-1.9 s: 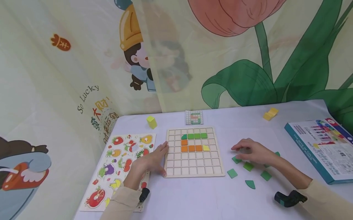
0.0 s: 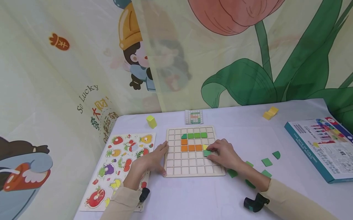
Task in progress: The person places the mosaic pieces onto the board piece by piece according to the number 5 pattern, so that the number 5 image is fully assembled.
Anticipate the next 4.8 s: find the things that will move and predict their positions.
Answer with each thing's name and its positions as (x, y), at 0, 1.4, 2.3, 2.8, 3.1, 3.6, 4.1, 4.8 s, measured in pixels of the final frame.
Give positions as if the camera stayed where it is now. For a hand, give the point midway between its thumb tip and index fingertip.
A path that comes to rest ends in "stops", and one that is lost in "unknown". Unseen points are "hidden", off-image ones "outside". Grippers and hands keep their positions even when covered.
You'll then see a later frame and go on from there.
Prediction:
green square tile: (232, 173) (232, 173) (232, 173) (229, 165) (218, 160) (209, 161) stops
right hand: (207, 155) (211, 158) (231, 173) (229, 166) (217, 162) (209, 163) (209, 163) (238, 150)

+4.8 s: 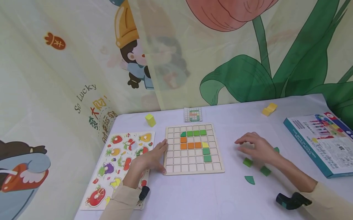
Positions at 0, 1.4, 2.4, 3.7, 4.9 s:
green quarter-circle tile: (277, 150) (256, 146) (210, 164) stops
right hand: (237, 147) (255, 147) (209, 166) (213, 165) (267, 158)

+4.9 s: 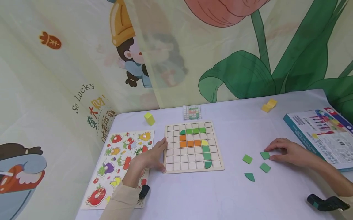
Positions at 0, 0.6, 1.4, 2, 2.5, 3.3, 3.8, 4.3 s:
green square tile: (265, 155) (248, 149) (200, 164) stops
right hand: (267, 155) (250, 150) (202, 166) (202, 166) (202, 166) (205, 165) (207, 163) (248, 153)

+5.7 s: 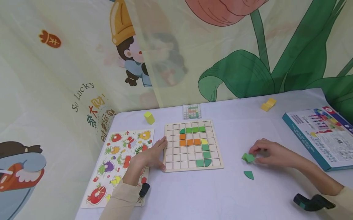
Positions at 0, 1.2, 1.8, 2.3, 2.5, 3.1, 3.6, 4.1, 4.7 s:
green square tile: (250, 158) (192, 164) stops
green quarter-circle tile: (249, 175) (249, 175) (249, 175) (249, 175) (249, 174) (240, 167) (205, 149) (185, 163) (184, 163)
right hand: (250, 159) (194, 165) (215, 155) (246, 173) (248, 176) (240, 169) (205, 152) (184, 165) (184, 167)

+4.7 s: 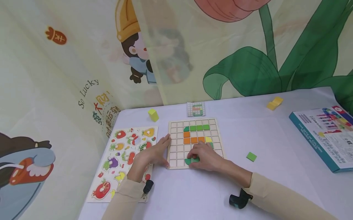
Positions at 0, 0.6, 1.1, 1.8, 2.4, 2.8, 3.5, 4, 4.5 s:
light green square tile: (252, 156) (252, 156) (252, 156) (253, 153) (247, 151) (215, 148) (188, 154) stops
right hand: (188, 165) (195, 157) (248, 146) (251, 156) (243, 153) (212, 150) (184, 156) stops

